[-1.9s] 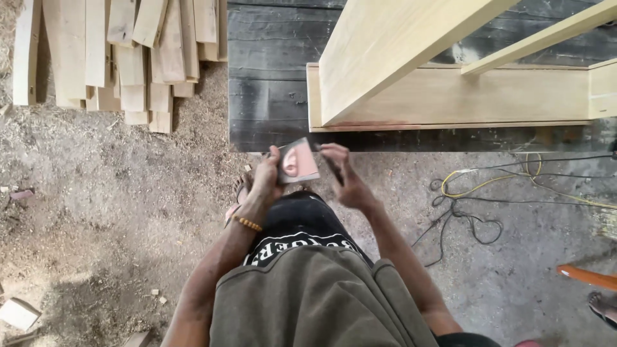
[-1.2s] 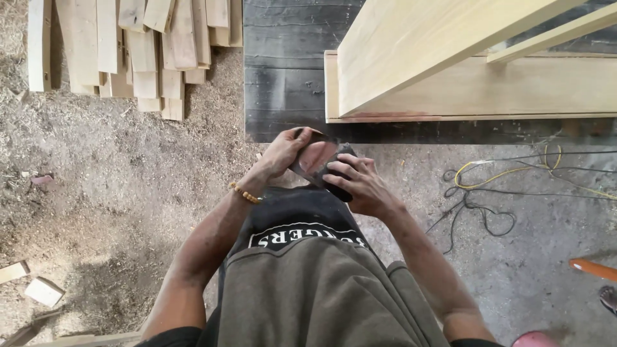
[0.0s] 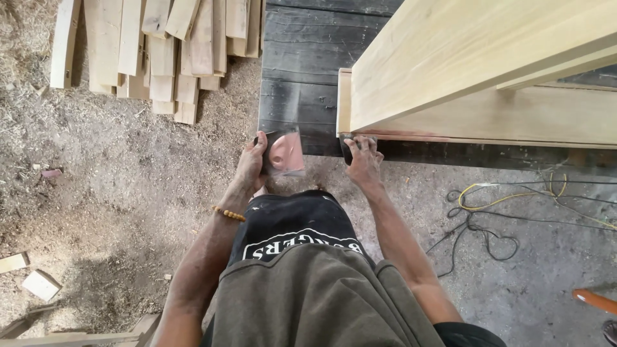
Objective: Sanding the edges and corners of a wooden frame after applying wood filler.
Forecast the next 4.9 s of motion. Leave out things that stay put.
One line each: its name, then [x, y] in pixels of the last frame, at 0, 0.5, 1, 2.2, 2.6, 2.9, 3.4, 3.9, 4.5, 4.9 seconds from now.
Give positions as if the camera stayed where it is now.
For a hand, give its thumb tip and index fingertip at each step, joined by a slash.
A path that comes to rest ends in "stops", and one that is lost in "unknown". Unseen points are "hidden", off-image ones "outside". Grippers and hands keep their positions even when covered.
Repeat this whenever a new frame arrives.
wide metal putty scraper with black grip: [283, 152] [332, 158] [320, 157] [265, 146] [319, 158] [336, 162] [297, 137] [275, 154] [286, 153] [329, 149]
metal putty scraper with black grip: [353, 147] [356, 175] [350, 187] [345, 146] [335, 172] [374, 185] [365, 158] [354, 146] [356, 147] [351, 166]
left hand: [261, 131]/[278, 138] [311, 135]/[331, 141] [312, 128]/[324, 135] [250, 120]/[264, 131] [300, 137]/[318, 148] [322, 136]/[340, 147] [281, 115]/[294, 122] [258, 129]/[274, 136] [269, 131]/[283, 141] [310, 128]/[329, 134]
right hand: [351, 166]/[347, 140] [360, 186]/[352, 165] [344, 204]/[340, 180] [337, 161]/[340, 137] [335, 183]/[331, 160] [372, 190]/[366, 172] [358, 179]/[354, 158] [343, 157]/[346, 136] [353, 161]/[347, 139] [351, 180]/[345, 155]

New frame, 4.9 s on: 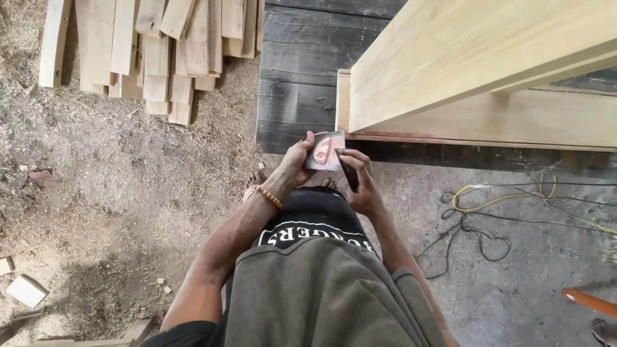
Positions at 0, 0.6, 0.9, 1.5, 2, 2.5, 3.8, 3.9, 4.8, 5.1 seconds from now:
wide metal putty scraper with black grip: [325, 151] [318, 150] [286, 132] [284, 140] [288, 146] [308, 147] [290, 130] [290, 132] [329, 153] [344, 161]
metal putty scraper with black grip: [348, 169] [351, 176] [350, 152] [348, 147] [349, 148] [353, 152] [353, 152] [353, 148] [351, 167] [382, 185]
left hand: [306, 130]/[325, 137] [309, 120]/[323, 128] [267, 106]/[282, 115] [266, 115]/[280, 126] [270, 121]/[284, 131] [286, 127]/[301, 137] [276, 101]/[286, 114] [277, 104]/[287, 117] [311, 135]/[326, 143] [335, 133]/[348, 147]
right hand: [348, 182]/[342, 158] [348, 199]/[338, 177] [349, 165]/[345, 143] [345, 165]/[342, 141] [349, 163]/[344, 140] [356, 169]/[348, 146] [346, 169]/[345, 148] [347, 163]/[345, 141] [353, 181]/[348, 157] [377, 192]/[375, 174]

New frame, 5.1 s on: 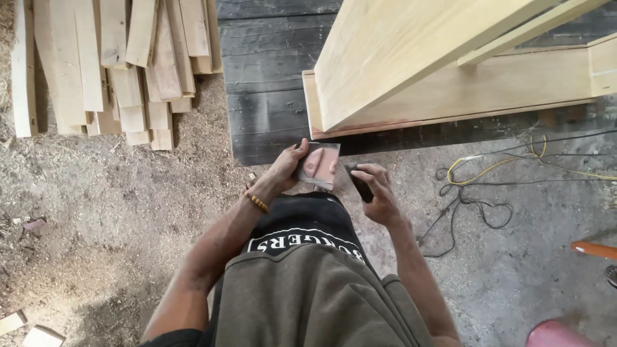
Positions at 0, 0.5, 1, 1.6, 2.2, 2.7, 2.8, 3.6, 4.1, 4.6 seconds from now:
wide metal putty scraper with black grip: [319, 163] [303, 151] [286, 159] [317, 158] [391, 173] [389, 140] [383, 138] [404, 128] [445, 133] [381, 149]
metal putty scraper with black grip: [360, 181] [358, 166] [360, 149] [362, 149] [437, 186] [452, 151] [447, 134] [477, 118] [494, 133] [461, 112]
left hand: [305, 138]/[322, 148] [286, 126]/[300, 135] [268, 136]/[281, 143] [295, 141]/[314, 152] [395, 142]/[397, 158] [376, 122]/[378, 127] [367, 117]/[373, 121] [385, 110]/[395, 112] [427, 115]/[436, 118] [361, 136]/[373, 135]
right hand: [357, 188]/[349, 172] [357, 184]/[347, 171] [365, 160]/[358, 142] [366, 169]/[355, 144] [431, 202]/[432, 184] [452, 169]/[439, 155] [443, 154]/[435, 136] [479, 132]/[469, 116] [501, 141]/[495, 124] [462, 121]/[462, 107]

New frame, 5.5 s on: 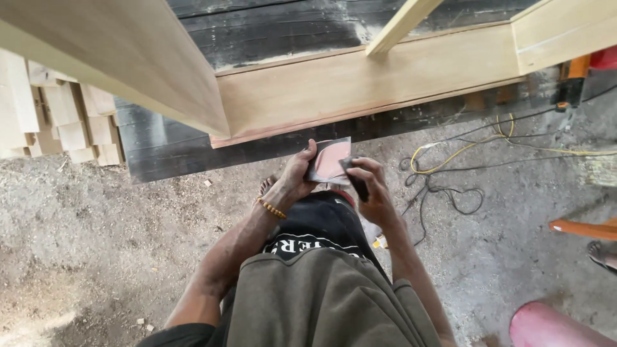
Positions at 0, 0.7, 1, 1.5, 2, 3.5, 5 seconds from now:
wide metal putty scraper with black grip: [330, 161] [441, 115] [400, 90] [358, 89] [375, 93] [359, 137] [412, 92]
metal putty scraper with black grip: [355, 177] [446, 140] [432, 131] [411, 112] [441, 105] [385, 148] [475, 100]
left hand: [308, 138]/[329, 144] [434, 108]/[439, 102] [385, 88]/[389, 89] [339, 79]/[345, 69] [354, 78]/[358, 78] [339, 121]/[360, 125] [395, 80]/[397, 82]
right hand: [353, 185]/[350, 170] [433, 154]/[435, 136] [425, 151]/[422, 132] [416, 126]/[405, 109] [439, 120]/[434, 103] [381, 153]/[379, 131] [473, 115]/[466, 96]

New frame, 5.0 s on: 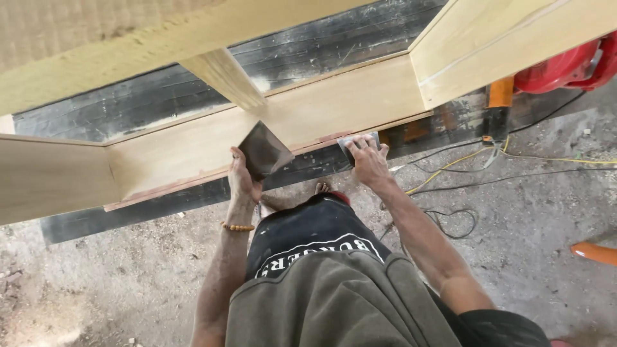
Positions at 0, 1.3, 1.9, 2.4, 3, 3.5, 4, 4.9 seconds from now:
wide metal putty scraper with black grip: [264, 151] [289, 137] [263, 157] [206, 175] [241, 178] [250, 163] [247, 137] [246, 153]
metal putty scraper with black grip: [357, 147] [372, 148] [372, 146] [316, 147] [241, 192] [291, 191] [265, 178] [280, 159]
left hand: [232, 146]/[251, 142] [269, 132]/[281, 133] [235, 155]/[248, 149] [177, 177]/[193, 166] [214, 167]/[232, 162] [217, 158]/[233, 147] [229, 169]/[239, 126] [228, 166]/[246, 130]
right hand: [358, 162]/[346, 143] [372, 165]/[359, 149] [381, 156]/[370, 137] [314, 166]/[313, 147] [239, 197]/[231, 173] [298, 205]/[291, 178] [274, 196]/[260, 174] [283, 167]/[265, 153]

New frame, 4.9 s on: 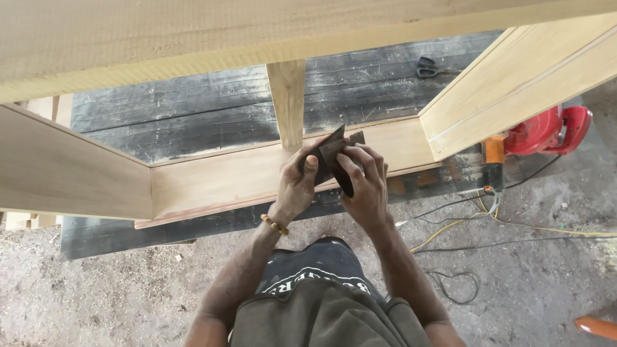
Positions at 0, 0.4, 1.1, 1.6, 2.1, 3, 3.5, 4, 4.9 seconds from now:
wide metal putty scraper with black grip: [326, 152] [288, 167] [320, 197] [318, 193] [334, 185] [293, 184] [337, 190] [360, 180] [313, 173]
metal putty scraper with black grip: [346, 164] [325, 181] [350, 175] [365, 211] [358, 198] [378, 185] [383, 174] [381, 201] [370, 168]
left hand: [316, 158]/[324, 138] [281, 150]/[294, 153] [308, 172]/[323, 174] [306, 166]/[322, 171] [329, 167]/[330, 167] [275, 170]/[281, 170] [316, 177]/[323, 180] [349, 166]/[351, 166] [302, 162]/[305, 162]
right hand: [342, 175]/[339, 154] [327, 186]/[329, 173] [363, 167]/[360, 157] [372, 205]/[377, 195] [356, 213]/[345, 200] [384, 196]/[373, 180] [383, 183]/[382, 166] [384, 210]/[380, 184] [379, 174]/[371, 168]

